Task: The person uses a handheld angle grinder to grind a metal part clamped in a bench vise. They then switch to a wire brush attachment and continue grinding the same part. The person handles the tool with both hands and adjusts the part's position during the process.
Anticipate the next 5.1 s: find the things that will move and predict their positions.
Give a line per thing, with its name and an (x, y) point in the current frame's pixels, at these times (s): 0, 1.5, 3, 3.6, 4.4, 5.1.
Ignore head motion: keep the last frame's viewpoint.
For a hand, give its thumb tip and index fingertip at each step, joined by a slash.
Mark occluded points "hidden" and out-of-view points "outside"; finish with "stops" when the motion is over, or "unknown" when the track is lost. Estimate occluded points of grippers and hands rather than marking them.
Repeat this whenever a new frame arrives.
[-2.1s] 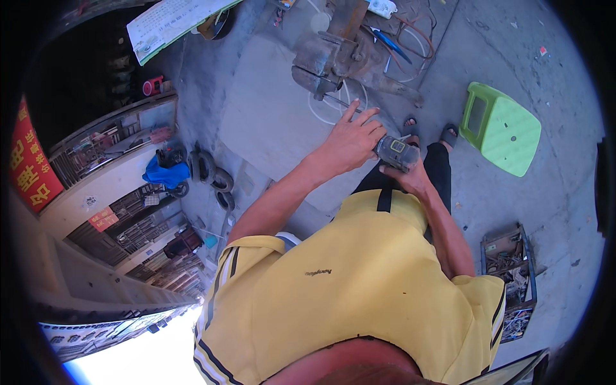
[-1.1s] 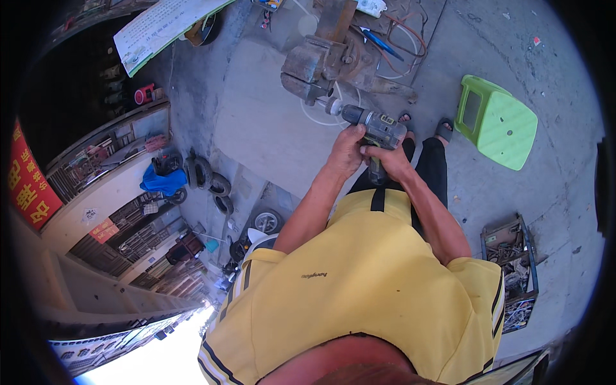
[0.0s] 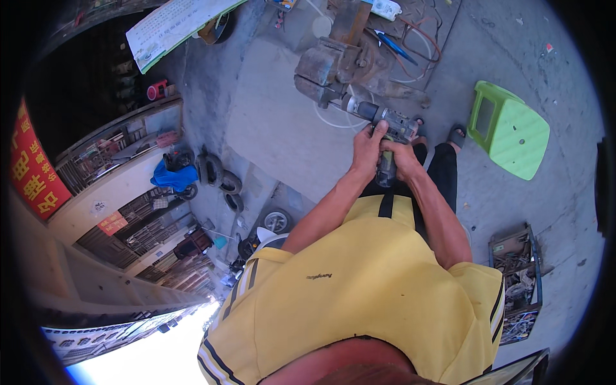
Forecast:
gray cordless drill with wire brush: (390, 121) (392, 125) (397, 95) (368, 66) (378, 86) (375, 78)
left hand: (383, 122)/(388, 130) (381, 125)/(388, 133) (387, 107)/(402, 108) (369, 90)/(383, 72) (390, 114)/(388, 87) (399, 97)/(389, 79)
right hand: (379, 143)/(378, 146) (379, 147)/(377, 147) (396, 126)/(396, 123) (386, 84)/(387, 76) (398, 110)/(391, 95) (389, 102)/(381, 85)

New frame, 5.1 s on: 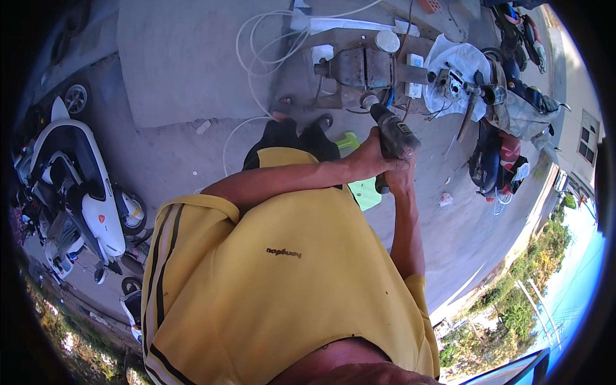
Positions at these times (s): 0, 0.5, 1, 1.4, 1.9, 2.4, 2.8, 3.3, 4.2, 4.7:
left hand: (407, 167)/(389, 132) (414, 160)/(392, 126) (418, 163)/(394, 129) (413, 165)/(392, 129) (410, 168)/(389, 134) (414, 167)/(391, 131) (399, 171)/(385, 133) (405, 172)/(387, 136) (407, 167)/(386, 138) (408, 148)/(380, 126)
right hand: (383, 148)/(388, 133) (386, 149)/(389, 132) (390, 147)/(392, 130) (388, 146)/(391, 133) (386, 148)/(390, 134) (387, 146)/(391, 133) (375, 152)/(379, 143) (378, 151)/(381, 139) (378, 152)/(376, 143) (377, 141)/(371, 135)

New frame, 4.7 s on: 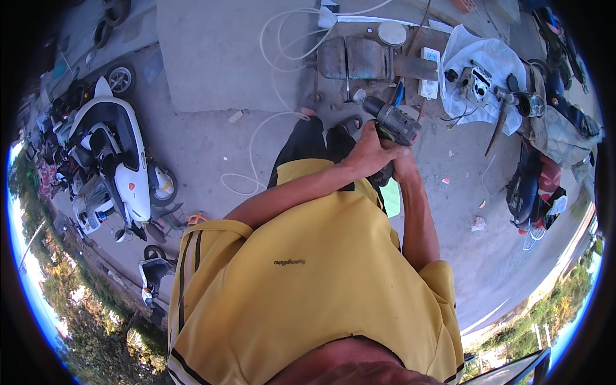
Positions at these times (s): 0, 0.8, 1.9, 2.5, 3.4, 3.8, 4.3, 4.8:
gray cordless drill with wire brush: (393, 120) (397, 113) (379, 128) (336, 131) (320, 118) (322, 121) (321, 134) (317, 120)
left hand: (406, 151)/(381, 124) (414, 143)/(386, 119) (389, 176)/(372, 125) (341, 178)/(342, 129) (317, 146)/(327, 120) (316, 149)/(326, 131) (307, 154)/(324, 136) (307, 132)/(327, 124)
right hand: (381, 142)/(376, 135) (389, 138)/(387, 129) (362, 151)/(366, 146) (321, 147)/(336, 137) (307, 131)/(327, 121) (307, 132)/(324, 126) (300, 142)/(322, 138) (298, 130)/(323, 127)

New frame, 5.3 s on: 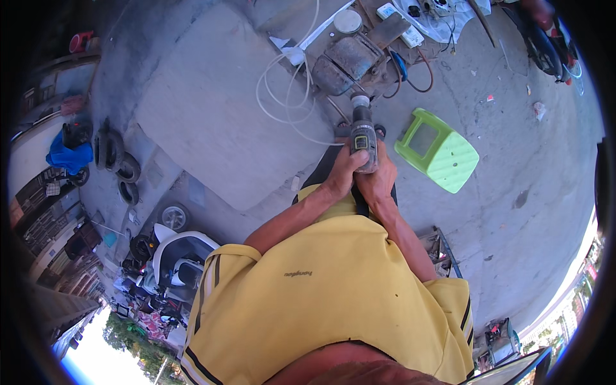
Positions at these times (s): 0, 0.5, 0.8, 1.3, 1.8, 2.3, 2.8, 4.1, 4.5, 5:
gray cordless drill with wire brush: (363, 137) (366, 138) (369, 138) (369, 136) (368, 137) (376, 135) (367, 136) (367, 139) (367, 141) (372, 140)
left hand: (364, 152)/(373, 142) (368, 152)/(374, 143) (374, 154)/(376, 141) (376, 151)/(374, 137) (374, 152)/(374, 139) (380, 149)/(383, 135) (371, 153)/(372, 135) (369, 157)/(374, 135) (368, 158)/(374, 140) (376, 155)/(379, 138)

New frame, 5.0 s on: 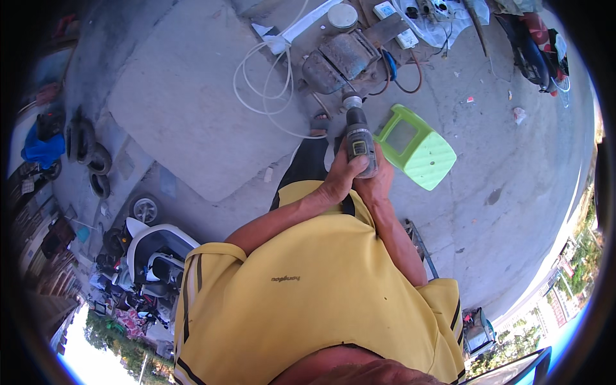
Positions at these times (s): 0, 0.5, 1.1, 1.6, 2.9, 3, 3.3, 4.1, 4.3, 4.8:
gray cordless drill with wire brush: (359, 141) (383, 129) (401, 101) (400, 91) (394, 84) (394, 84) (392, 83) (397, 87) (401, 88) (395, 89)
left hand: (364, 158)/(366, 139) (395, 146)/(384, 126) (428, 110)/(405, 103) (424, 96)/(396, 98) (419, 82)/(388, 83) (419, 82)/(387, 83) (417, 79)/(384, 84) (416, 86)/(392, 86) (421, 86)/(394, 86) (413, 88)/(393, 89)
right hand: (348, 163)/(365, 142) (376, 156)/(382, 143) (406, 127)/(400, 116) (410, 117)/(401, 106) (402, 102)/(391, 91) (402, 101)/(391, 91) (399, 102)/(388, 93) (409, 107)/(397, 96) (410, 107)/(400, 95) (406, 110)/(396, 96)

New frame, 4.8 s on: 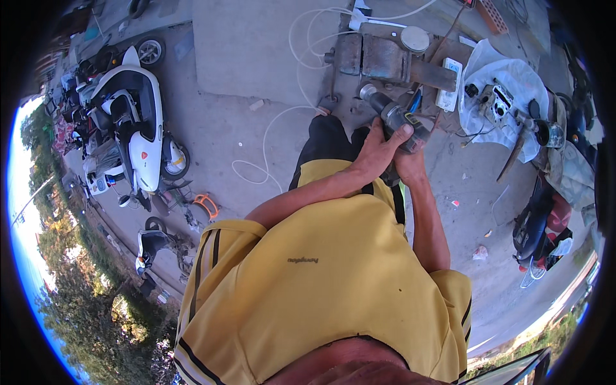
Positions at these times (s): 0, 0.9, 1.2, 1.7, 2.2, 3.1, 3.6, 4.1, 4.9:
gray cordless drill with wire brush: (396, 117) (362, 135) (342, 133) (331, 129) (329, 120) (324, 117) (319, 111) stops
left hand: (408, 127)/(395, 118) (361, 137)/(371, 137) (335, 134)/(350, 141) (323, 132)/(342, 135) (324, 126)/(339, 127) (318, 125)/(332, 128) (313, 118)/(330, 119) stops
right hand: (388, 141)/(392, 125) (338, 150)/(349, 143) (319, 145)/(338, 140) (313, 139)/(338, 133) (313, 128)/(334, 125) (300, 122)/(330, 122) (307, 113)/(322, 110) (298, 111)/(318, 110) (292, 113)/(320, 113)

